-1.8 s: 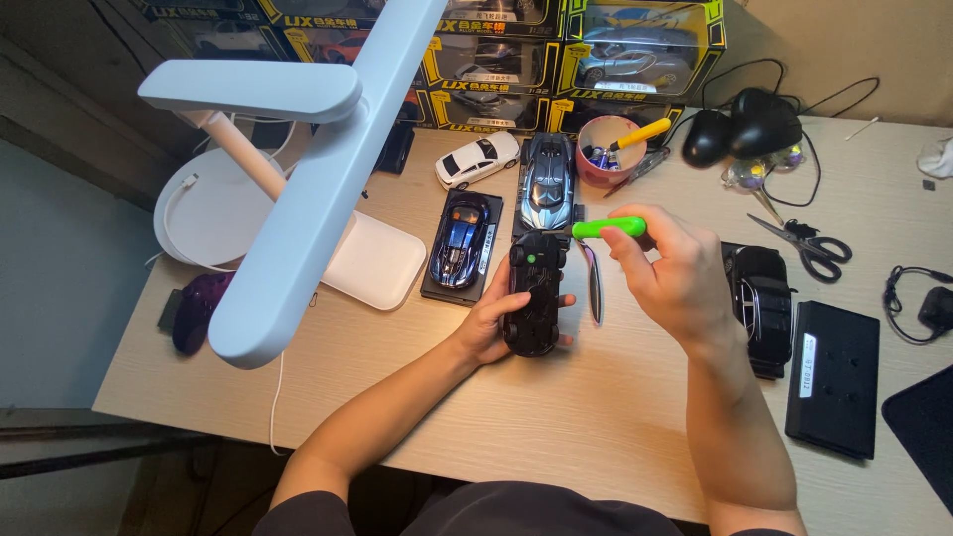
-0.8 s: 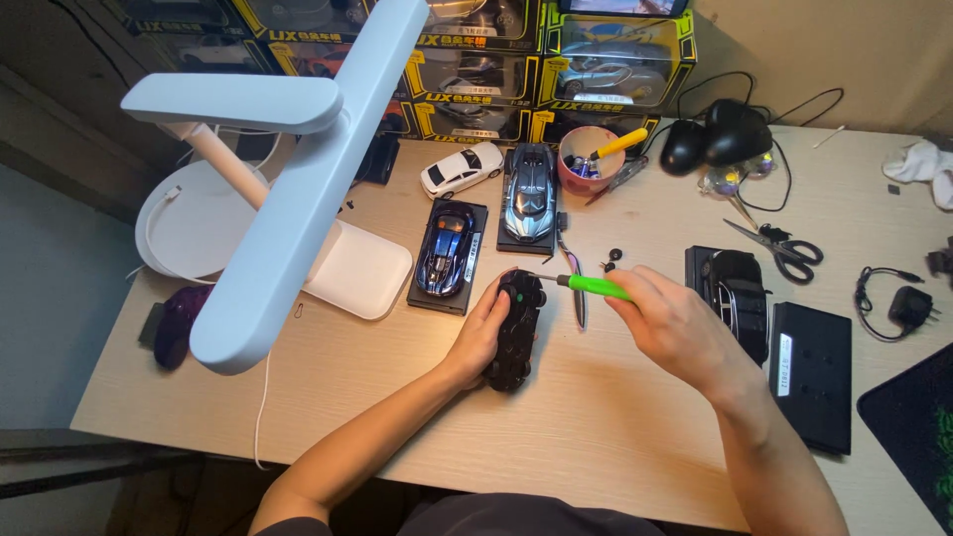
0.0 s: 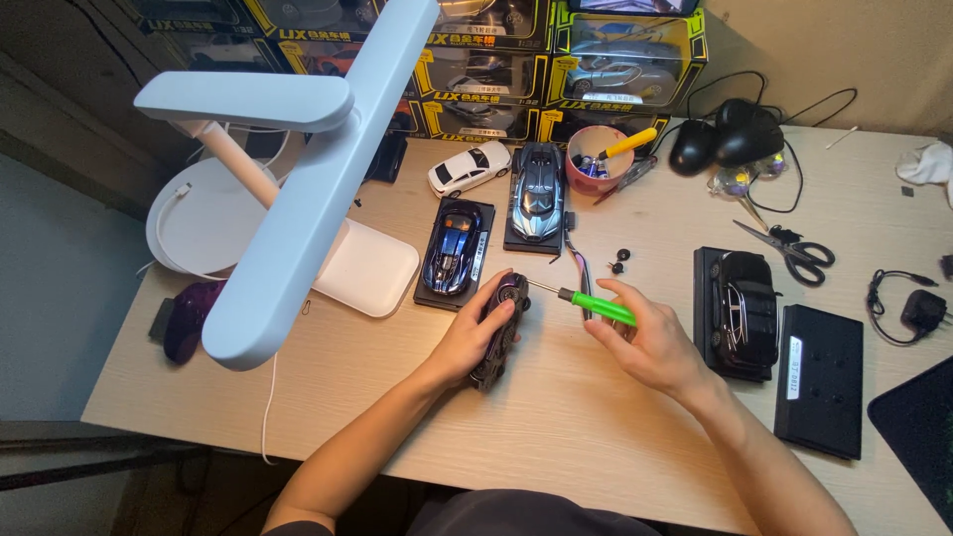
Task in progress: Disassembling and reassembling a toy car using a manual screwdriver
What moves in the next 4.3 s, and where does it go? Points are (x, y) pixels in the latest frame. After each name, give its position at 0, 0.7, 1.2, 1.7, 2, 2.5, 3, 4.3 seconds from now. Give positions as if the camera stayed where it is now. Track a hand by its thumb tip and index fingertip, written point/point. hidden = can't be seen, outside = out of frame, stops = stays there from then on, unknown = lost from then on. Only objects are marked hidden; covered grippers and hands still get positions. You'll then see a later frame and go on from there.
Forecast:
dark purple toy car: (497, 331) (492, 326) (490, 326) (492, 328) (494, 325) (487, 317) (520, 327) (495, 332)
green-handled screwdriver: (587, 302) (575, 303) (576, 302) (581, 303) (578, 306) (602, 286) (582, 295) (589, 302)
left hand: (512, 301)/(511, 271) (502, 305)/(502, 270) (505, 309)/(505, 271) (509, 315)/(509, 271) (493, 301)/(504, 271) (494, 304)/(490, 265) (529, 354)/(525, 296) (482, 306)/(507, 274)
right hand: (595, 324)/(597, 285) (586, 313)/(584, 302) (591, 308)/(582, 296) (579, 313)/(584, 299) (588, 310)/(579, 313) (599, 295)/(601, 291) (543, 346)/(574, 322) (600, 316)/(594, 309)

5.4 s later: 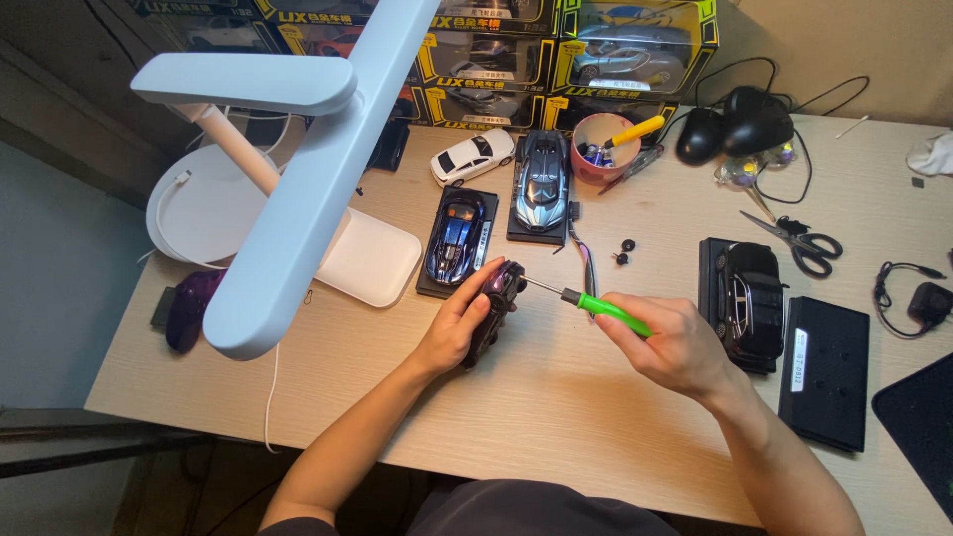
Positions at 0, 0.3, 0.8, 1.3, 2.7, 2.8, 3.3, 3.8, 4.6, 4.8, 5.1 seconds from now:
dark purple toy car: (493, 310) (499, 308) (499, 319) (492, 320) (516, 345) stops
green-handled screwdriver: (590, 304) (592, 309) (585, 304) (589, 302) (595, 281) (585, 269) (569, 263) (573, 263) (581, 275) stops
left hand: (489, 297)/(505, 260) (498, 309)/(512, 268) (499, 302)/(515, 270) (490, 292)/(510, 263) (506, 296)/(547, 316) (506, 291)/(547, 319) (502, 286)/(542, 314) (501, 286)/(541, 313) (505, 293)/(540, 326) stops
right hand: (599, 314)/(590, 309) (621, 310)/(600, 332) (603, 316)/(591, 303) (604, 311)/(612, 308) (602, 270)/(627, 266) (589, 262)/(603, 247) (565, 260)/(573, 226) (584, 261)/(595, 239) (594, 267)/(590, 250) (582, 259)/(597, 263) (580, 281)/(592, 258)

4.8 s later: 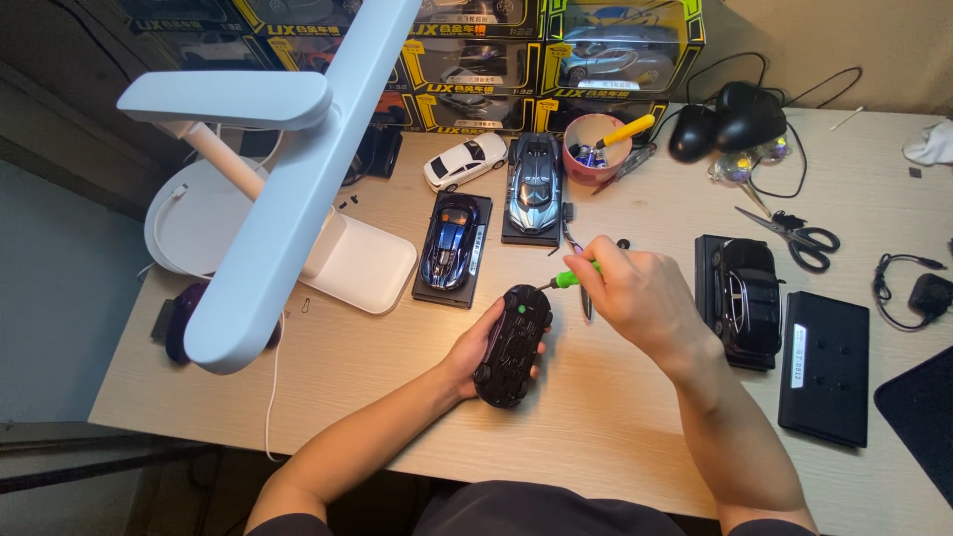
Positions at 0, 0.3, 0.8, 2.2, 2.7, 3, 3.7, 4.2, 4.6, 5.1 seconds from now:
dark purple toy car: (512, 345) (511, 345) (511, 346) (487, 327) (476, 319) (478, 320) (461, 304) (485, 226) (484, 229) (499, 250)
green-handled screwdriver: (569, 278) (572, 273) (576, 278) (555, 279) (551, 278) (550, 274) (593, 273) (572, 313) (569, 311) (573, 324)
left hand: (502, 300)/(540, 328) (500, 297)/(541, 324) (501, 299)/(539, 328) (480, 295)/(490, 263) (469, 287)/(478, 253) (469, 286)/(484, 257) (430, 260)/(481, 252) (444, 189)/(502, 184) (445, 192)/(501, 189) (470, 217)/(518, 224)
right hand: (575, 261)/(590, 264) (574, 282)/(585, 260) (584, 270)/(596, 268) (572, 285)/(562, 278) (558, 282)/(564, 278) (556, 279)/(548, 280) (606, 289)/(592, 272) (585, 322)/(576, 311) (584, 320)/(576, 307) (583, 332)/(575, 317)

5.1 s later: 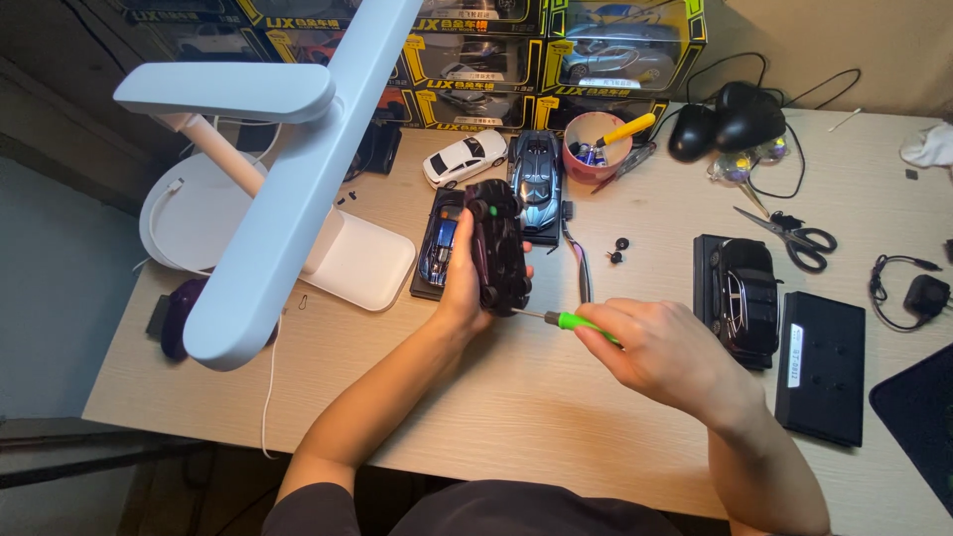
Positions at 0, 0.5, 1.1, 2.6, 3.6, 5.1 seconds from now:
dark purple toy car: (497, 247) (515, 283) (520, 302) (509, 289) (507, 285) (539, 297)
green-handled screwdriver: (570, 322) (569, 358) (573, 375) (572, 363) (576, 362) (578, 305)
left hand: (469, 213)/(516, 221) (500, 268)/(515, 264) (510, 283)/(524, 290) (496, 279)/(504, 270) (496, 276)/(504, 262) (549, 303)/(533, 260)
right hand: (580, 329)/(573, 315) (580, 376)/(575, 355) (570, 402)/(572, 355) (591, 380)/(590, 363) (592, 382)/(589, 365) (533, 365)/(577, 348)

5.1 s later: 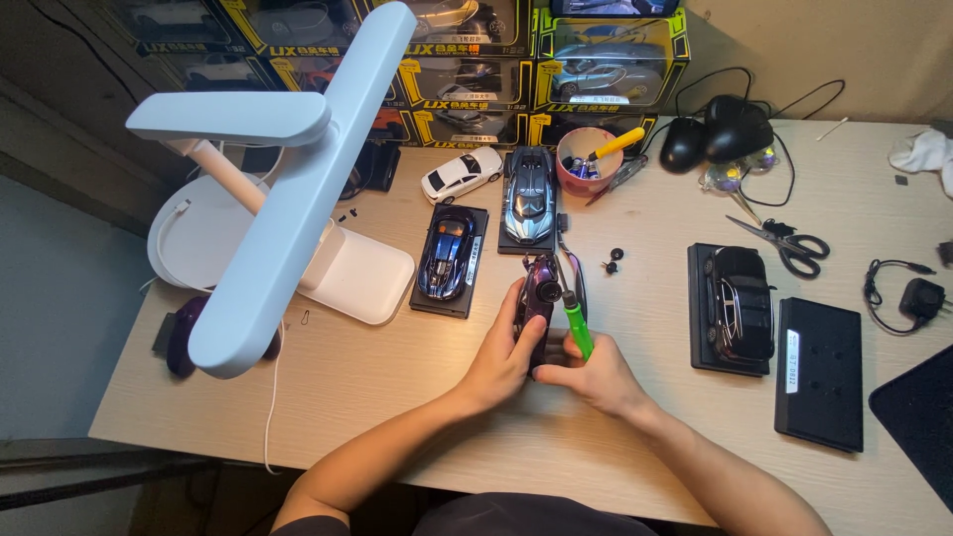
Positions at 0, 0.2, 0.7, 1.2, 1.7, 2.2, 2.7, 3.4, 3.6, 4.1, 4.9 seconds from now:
dark purple toy car: (536, 308) (533, 309) (505, 288) (497, 281) (493, 282) (485, 277) (487, 276) (484, 277) stops
green-handled screwdriver: (575, 316) (571, 317) (591, 347) (573, 351) (556, 359) (556, 357) (565, 353) (560, 355) (551, 352) (549, 353) (559, 351)
left hand: (545, 314)/(529, 272) (536, 311)/(525, 273) (512, 290)/(511, 272) (515, 294)/(503, 272) (514, 308)/(478, 257) (507, 304)/(470, 251) (508, 297)/(473, 249) (505, 299)/(468, 251) (501, 292)/(472, 253) (496, 287)/(467, 249) (490, 279)/(469, 248)
right hand: (532, 375)/(575, 358) (529, 378)/(566, 357) (616, 348)/(605, 343) (594, 358)/(587, 349) (576, 370)/(562, 364) (577, 356)/(568, 388) (590, 336)/(569, 380) (580, 351)/(575, 370) (567, 364)/(559, 349) (567, 366)/(557, 350) (571, 366)/(568, 328)

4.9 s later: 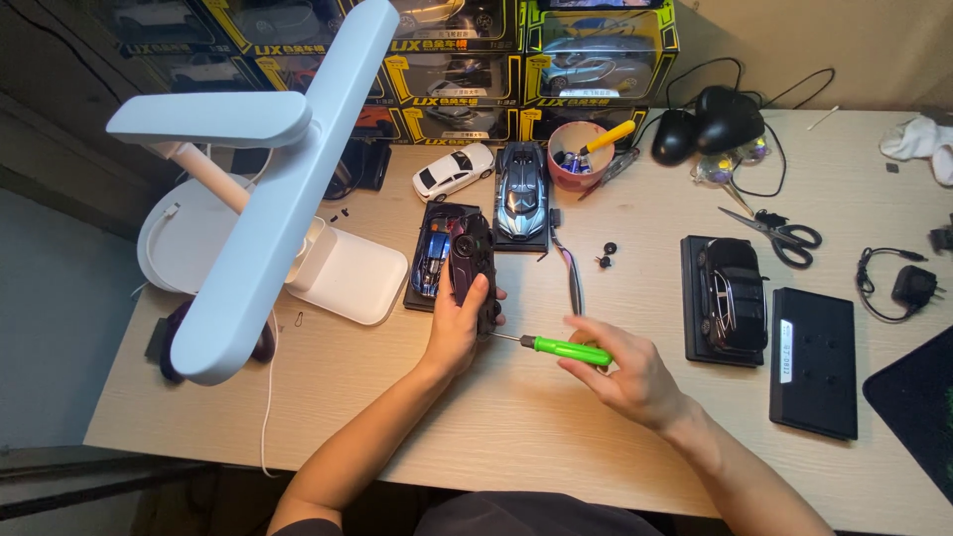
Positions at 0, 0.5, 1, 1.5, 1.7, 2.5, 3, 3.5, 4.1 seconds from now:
dark purple toy car: (472, 271) (476, 276) (476, 276) (477, 276) (476, 274) (484, 279) (555, 336) stops
green-handled screwdriver: (554, 347) (550, 346) (548, 346) (546, 347) (555, 341) (592, 312) (616, 297) (581, 321) (579, 313)
left hand: (484, 276)/(463, 245) (473, 275)/(465, 247) (477, 274)/(467, 245) (475, 272)/(465, 245) (471, 271)/(465, 245) (485, 274)/(471, 245) (553, 370)/(563, 310) (546, 363)/(560, 314) (546, 357)/(558, 309)
right hand: (567, 361)/(563, 323) (567, 357)/(555, 337) (570, 357)/(557, 345) (570, 364)/(556, 355) (565, 369)/(572, 311) (605, 328)/(597, 307) (567, 364)/(576, 306) (566, 364)/(579, 324) (569, 363)/(577, 316)

